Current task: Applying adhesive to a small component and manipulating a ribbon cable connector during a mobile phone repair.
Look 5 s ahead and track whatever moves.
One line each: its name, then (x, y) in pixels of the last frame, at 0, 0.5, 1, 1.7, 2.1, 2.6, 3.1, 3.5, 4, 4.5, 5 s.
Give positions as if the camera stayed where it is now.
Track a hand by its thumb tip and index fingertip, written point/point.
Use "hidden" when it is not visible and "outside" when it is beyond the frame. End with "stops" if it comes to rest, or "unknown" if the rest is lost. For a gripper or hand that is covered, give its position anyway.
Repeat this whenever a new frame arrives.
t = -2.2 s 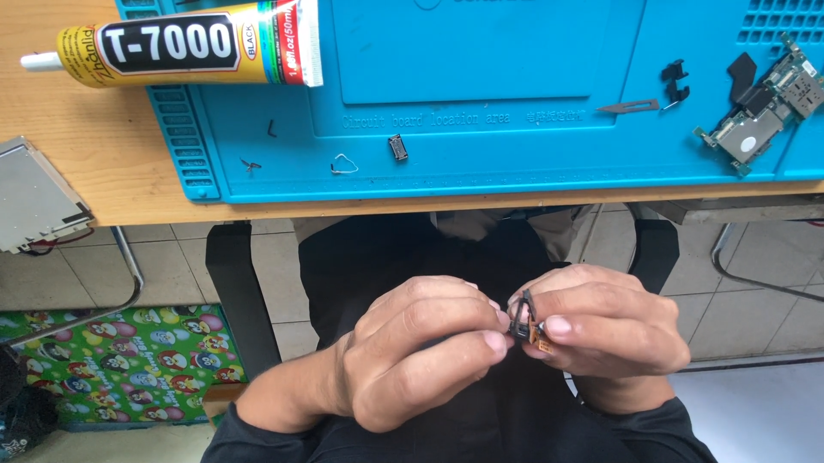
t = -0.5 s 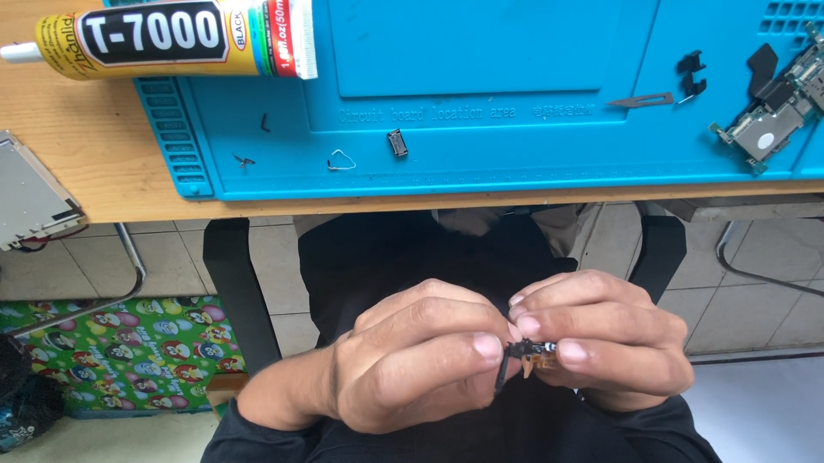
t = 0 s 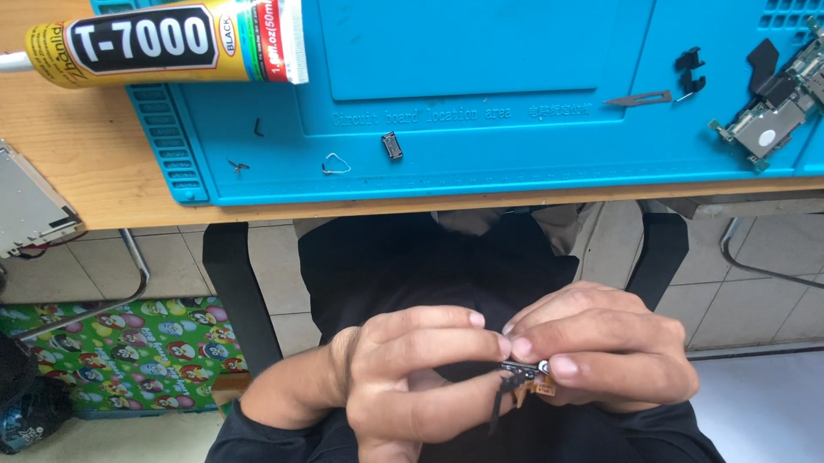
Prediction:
black and orange ribbon cable assembly: (524, 376) (523, 378) (520, 371) (522, 370) (520, 365) (518, 373) (518, 379) (534, 381) (516, 376) (507, 345) (533, 361)
left hand: (447, 436)/(501, 391) (501, 418)/(505, 391) (524, 416)/(534, 417) (510, 418)/(505, 384) (474, 414)/(511, 379) (489, 379)/(510, 384) (491, 376)/(511, 382) (516, 429)/(495, 387) (494, 390)/(472, 362) (490, 377)/(451, 229) (518, 369)/(515, 364)
right hand: (540, 381)/(553, 362) (546, 382)/(551, 369) (540, 380)/(550, 366) (536, 384)/(550, 360) (538, 392)/(549, 368) (536, 388)/(550, 373) (547, 393)/(540, 369) (546, 393)/(559, 378) (532, 384)/(566, 375) (528, 358)/(542, 356) (542, 367)/(565, 358)

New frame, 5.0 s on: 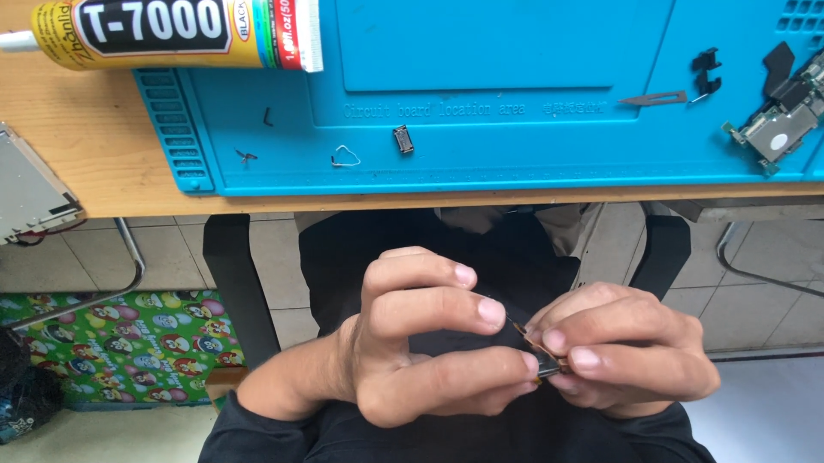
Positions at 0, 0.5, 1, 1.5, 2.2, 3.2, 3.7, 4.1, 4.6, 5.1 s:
black and orange ribbon cable assembly: (543, 359) (543, 371) (540, 379) (540, 384) (543, 382) (538, 363) (573, 370) (610, 233) (573, 138) (573, 138)
T-7000 adhesive tube: (173, 31) (173, 31) (173, 31) (173, 31) (173, 31) (173, 31) (173, 31) (173, 31) (173, 31) (268, 137)
left hand: (530, 366)/(527, 361) (519, 374)/(513, 369) (512, 396)/(520, 367) (514, 397)/(517, 379) (533, 395)/(527, 376) (498, 422)/(466, 360) (547, 375)/(557, 353) (577, 243)/(604, 244) (474, 183)/(468, 152) (272, 200)/(206, 98)
right hand: (551, 365)/(576, 357) (568, 390)/(596, 374) (549, 395)/(561, 379) (541, 393)/(557, 382) (548, 396)/(558, 378) (563, 381)/(601, 371) (568, 370)/(606, 360) (660, 249)/(711, 225) (751, 154)/outside outside

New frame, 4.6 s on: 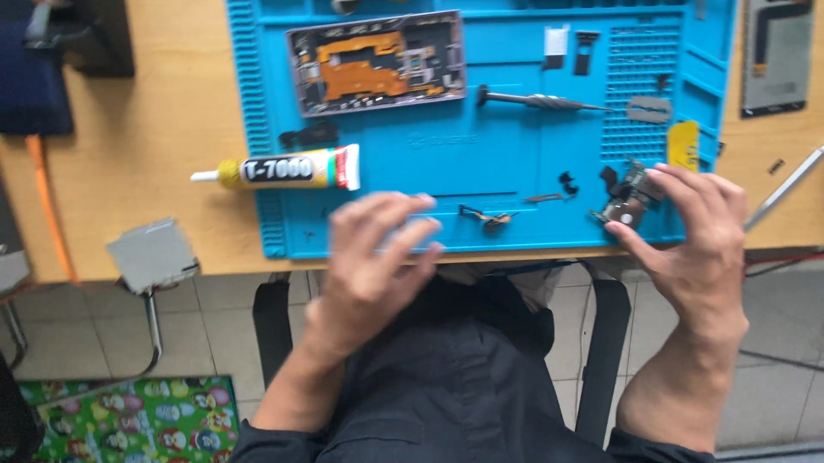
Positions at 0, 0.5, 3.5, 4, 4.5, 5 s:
T-7000 adhesive tube: (288, 168) (333, 221) hidden hidden hidden hidden
left hand: (435, 241)/(429, 225) (334, 250)/(314, 203) (420, 278)/(421, 256) (423, 273)/(417, 258) (484, 320)/(461, 325) (458, 283)/(424, 285)
right hand: (612, 229)/(652, 174) (676, 239)/(730, 210) unknown

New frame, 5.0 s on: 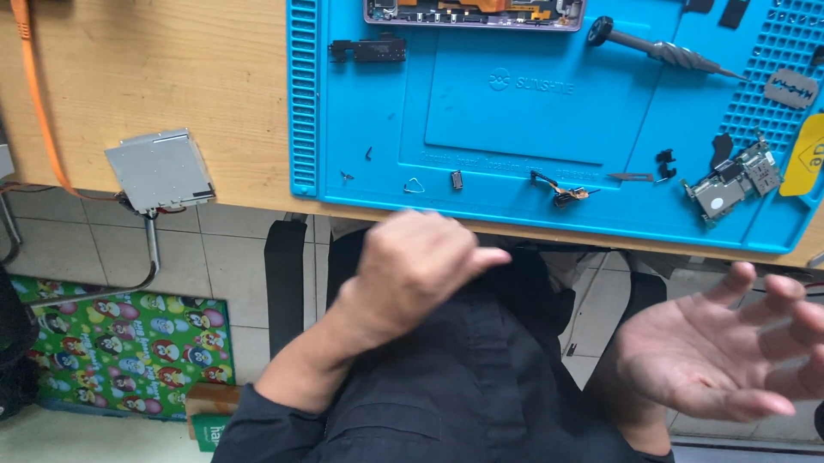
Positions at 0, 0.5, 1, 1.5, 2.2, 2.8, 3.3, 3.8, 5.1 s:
tiny rectangular speaker: (457, 180) (397, 151) (327, 118) (402, 180) (520, 278) (538, 289) (551, 296) (577, 298) (711, 308)
left hand: (510, 258)/(469, 254) (452, 177)/(443, 178) (310, 112)/(317, 97) (356, 137)/(354, 119) (515, 292)/(521, 274) (528, 289)/(550, 277) (555, 305)/(556, 290) (574, 308)/(583, 294) (361, 82)/(357, 46)
right hand: (779, 413)/(808, 342) (670, 311)/(682, 284) (651, 248)/(655, 233) (642, 252)/(644, 237) (525, 277)/(516, 270) (537, 284)/(525, 275) (562, 304)/(555, 292) (602, 301)/(583, 290) (711, 306)/(705, 301)

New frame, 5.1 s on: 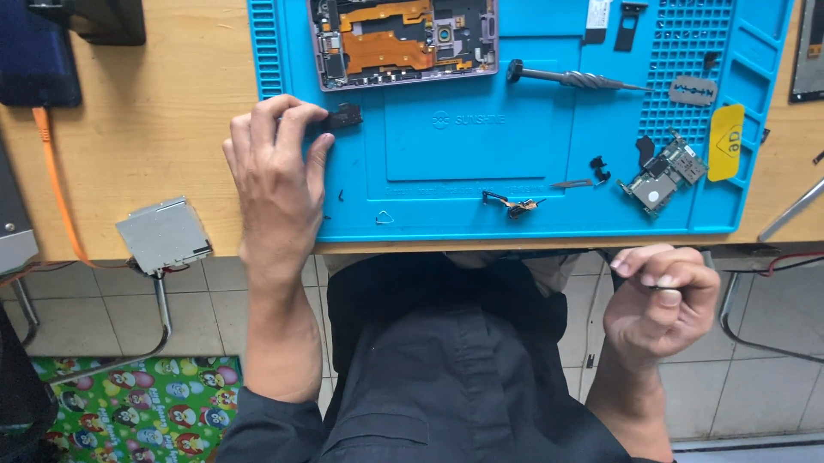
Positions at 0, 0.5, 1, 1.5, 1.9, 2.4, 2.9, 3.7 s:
tiny rectangular speaker: (669, 292) (596, 330) (598, 334) (604, 330) (602, 311) hidden hidden hidden
black plastic speaker housing: (335, 118) (527, 290) (567, 302) (580, 294) (586, 302) (589, 284) (640, 291) (802, 153)
left hand: (332, 135)/(323, 108) (516, 282)/(517, 275) (549, 306)/(559, 287) (549, 302)/(572, 290) (569, 313)/(587, 299) (576, 296)/(596, 282) (640, 310)/(681, 295) (510, 296)/(519, 286)
right hand: (665, 290)/(663, 286) (591, 327)/(608, 334) (596, 348)/(612, 338) (614, 329)/(608, 322) (599, 310)/(610, 305) (608, 300)/(624, 293) (683, 291)/(703, 284) outside

